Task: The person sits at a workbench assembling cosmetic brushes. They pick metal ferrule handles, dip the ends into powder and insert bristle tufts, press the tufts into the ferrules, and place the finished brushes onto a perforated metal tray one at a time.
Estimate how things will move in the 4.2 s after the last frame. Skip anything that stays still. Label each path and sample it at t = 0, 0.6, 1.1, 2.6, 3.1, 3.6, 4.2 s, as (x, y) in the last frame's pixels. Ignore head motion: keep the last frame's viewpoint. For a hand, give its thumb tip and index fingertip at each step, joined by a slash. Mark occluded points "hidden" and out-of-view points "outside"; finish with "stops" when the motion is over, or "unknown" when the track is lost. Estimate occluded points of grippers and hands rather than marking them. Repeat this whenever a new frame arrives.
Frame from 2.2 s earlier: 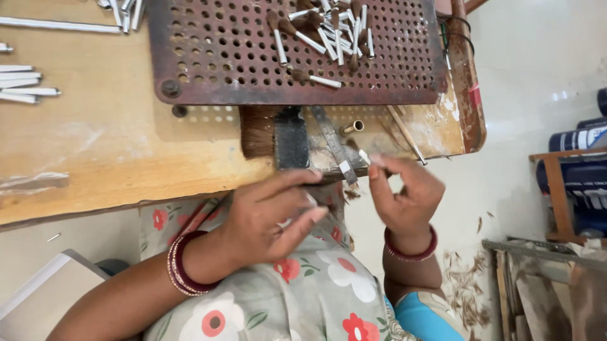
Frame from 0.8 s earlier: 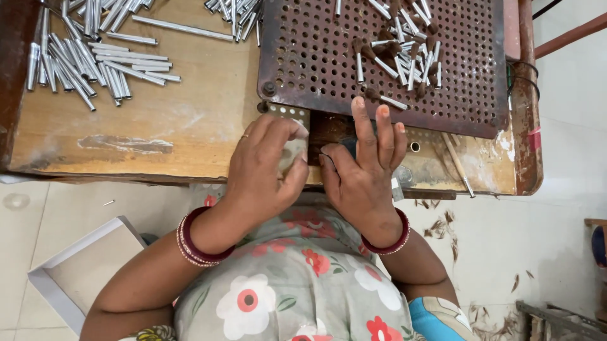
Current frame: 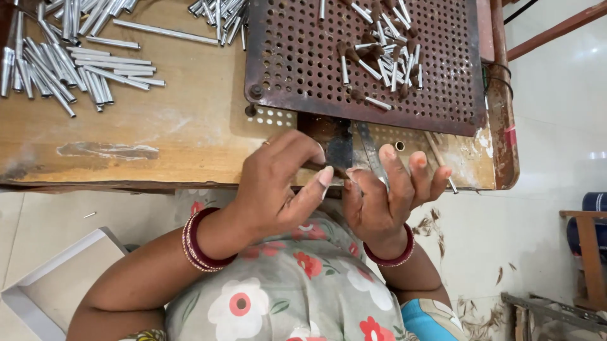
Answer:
brown bristle tuft: (334, 172) (400, 182) hidden hidden hidden (400, 179) hidden
left hand: (324, 171)/(314, 155) (350, 163)/(343, 170) (389, 161)/(403, 140) (292, 128)/(278, 127) (295, 134)/(282, 127) (385, 173)/(380, 166) (374, 183)/(366, 189)
right hand: (353, 180)/(360, 171) (420, 184)/(419, 174) (409, 156)/(408, 155) (380, 149)/(397, 150) (400, 142)/(407, 142) (427, 184)/(417, 178) (376, 187)/(379, 181)

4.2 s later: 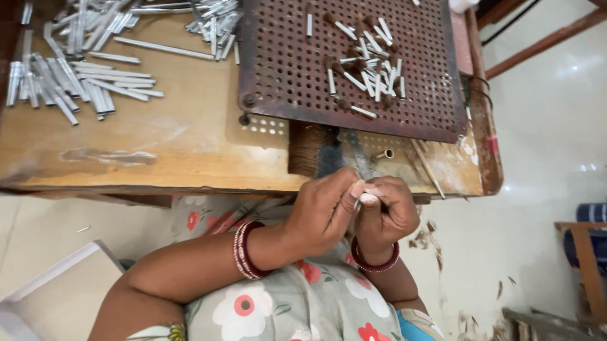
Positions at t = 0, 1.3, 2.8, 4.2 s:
silver metal ferrule: hidden (352, 197) (344, 199) (421, 121)
left hand: (361, 188)/(354, 194) (332, 199)/(344, 186) (339, 206)/(339, 192) (274, 101)/(266, 100)
right hand: (363, 193)/(367, 187) (384, 202)/(373, 194) (352, 248)/(372, 185) (441, 117)/(429, 118)

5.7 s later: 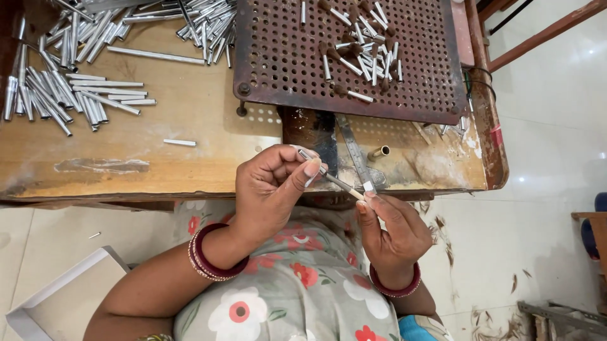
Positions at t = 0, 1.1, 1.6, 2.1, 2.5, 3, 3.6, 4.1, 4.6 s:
thin wooden stick with metal tip: (355, 193) (425, 160) stops
silver metal ferrule: (312, 163) (340, 205) (336, 212) (341, 212) (386, 207) (377, 214) (349, 210) (353, 168) hidden
brown bristle tuft: hidden hidden hidden (337, 194) (383, 191) (372, 203) (347, 204) hidden hidden
left hand: (311, 166)/(313, 163) (332, 198)/(332, 196) (320, 191)/(321, 198) (341, 215)/(337, 210) (353, 236)/(344, 208) (340, 236)/(351, 209) (345, 215)/(342, 208) (301, 175)/(301, 126) (263, 128)/(241, 101)
right hand: (362, 201)/(374, 195) (345, 219)/(356, 206) (341, 227)/(353, 216) (343, 224)/(353, 221) (382, 216)/(393, 210) (384, 224)/(383, 214) (344, 223)/(353, 210) (341, 168)/(347, 151) (367, 122)/(373, 119)

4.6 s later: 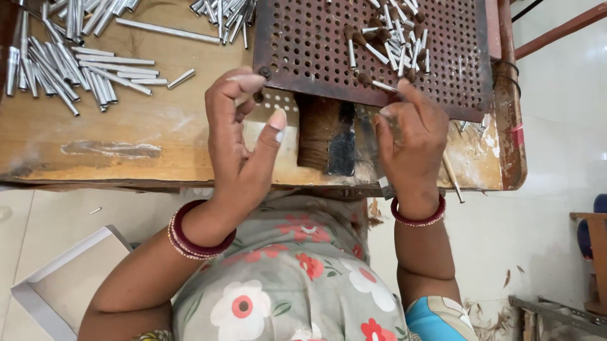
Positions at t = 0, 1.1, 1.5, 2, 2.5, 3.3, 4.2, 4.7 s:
brown bristle tuft: hidden hidden hidden (308, 151) (344, 161) (355, 168) hidden hidden
left hand: (279, 119)/(256, 89) (280, 157)/(275, 131) (297, 150)/(298, 115) (303, 163)/(305, 145) (312, 163)/(300, 137) (345, 160)/(335, 169) (389, 161)/(416, 126) (380, 173)/(412, 128)
right hand: (385, 116)/(392, 114) (358, 164)/(370, 160) (317, 168)/(324, 161) (318, 152)/(323, 150) (356, 168)/(364, 159) (395, 173)/(413, 165) (414, 152)/(411, 153) (394, 175)/(416, 147)

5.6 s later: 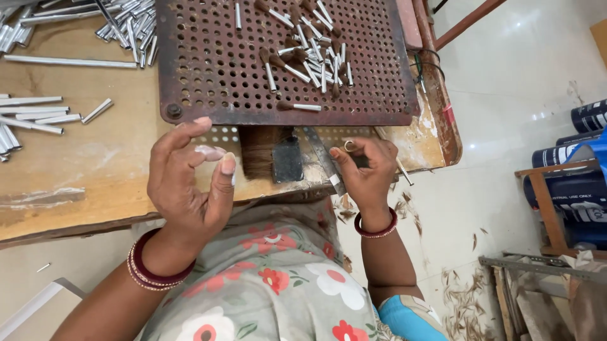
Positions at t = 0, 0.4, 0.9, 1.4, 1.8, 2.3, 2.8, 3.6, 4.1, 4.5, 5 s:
small brass cup mould: (350, 147) (345, 141) (343, 142) (333, 145) stops
silver metal ferrule: (97, 111) (97, 111) (97, 111) (97, 111) (97, 111) (123, 111) (149, 111) (310, 201) (295, 197) (300, 201) (296, 188)
brown bristle tuft: hidden hidden hidden (340, 180) hidden hidden hidden (326, 200) (324, 196) hidden hidden
left hand: (226, 155)/(214, 151) (225, 153)/(207, 150) (227, 151)/(210, 147) (322, 178)/(321, 187) (317, 186)/(314, 195) (155, 107)/(146, 102) (147, 120)/(139, 111) (296, 205)/(298, 191) (289, 199)/(289, 187) (300, 209)/(293, 194) (301, 208)/(300, 199)
right hand: (330, 149)/(346, 145) (328, 147)/(346, 147) (346, 130)/(353, 133) (362, 185)/(356, 178) (326, 198)/(328, 180) (356, 185)/(359, 173) (342, 185)/(346, 171) (330, 203)/(331, 194) (311, 242)/(328, 178) (327, 248)/(333, 181) (322, 201)/(327, 188)

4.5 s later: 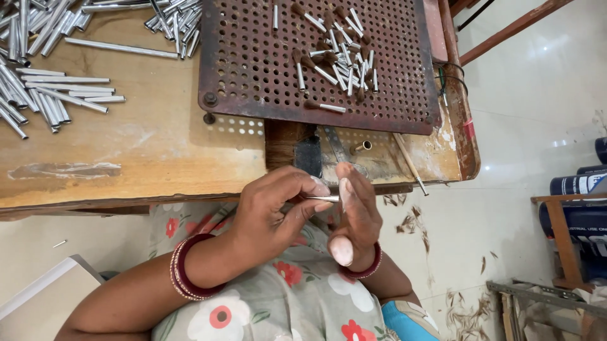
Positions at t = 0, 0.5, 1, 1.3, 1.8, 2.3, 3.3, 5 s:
thin wooden stick with metal tip: (411, 164) (411, 164) (405, 193) (346, 196) (387, 170) (365, 223) stops
silver metal ferrule: (324, 198) (320, 186) (282, 159) (294, 165) (287, 169) (322, 193) (315, 201) hidden
brown bristle tuft: hidden hidden hidden hidden (275, 159) (288, 169) (312, 188) hidden
left hand: (323, 207)/(318, 191) (323, 206)/(323, 197) (279, 167)/(281, 164) (290, 168)/(294, 163) (289, 171)/(282, 176) (325, 209)/(322, 202) (318, 208)/(312, 203) (321, 222)/(315, 215)
right hand: (347, 246)/(358, 181) (343, 201)/(348, 189) (403, 196)/(408, 191) (356, 206)/(365, 199) (387, 182)/(391, 174) (328, 214)/(337, 198) (318, 226)/(327, 220) (444, 137)/(462, 120)

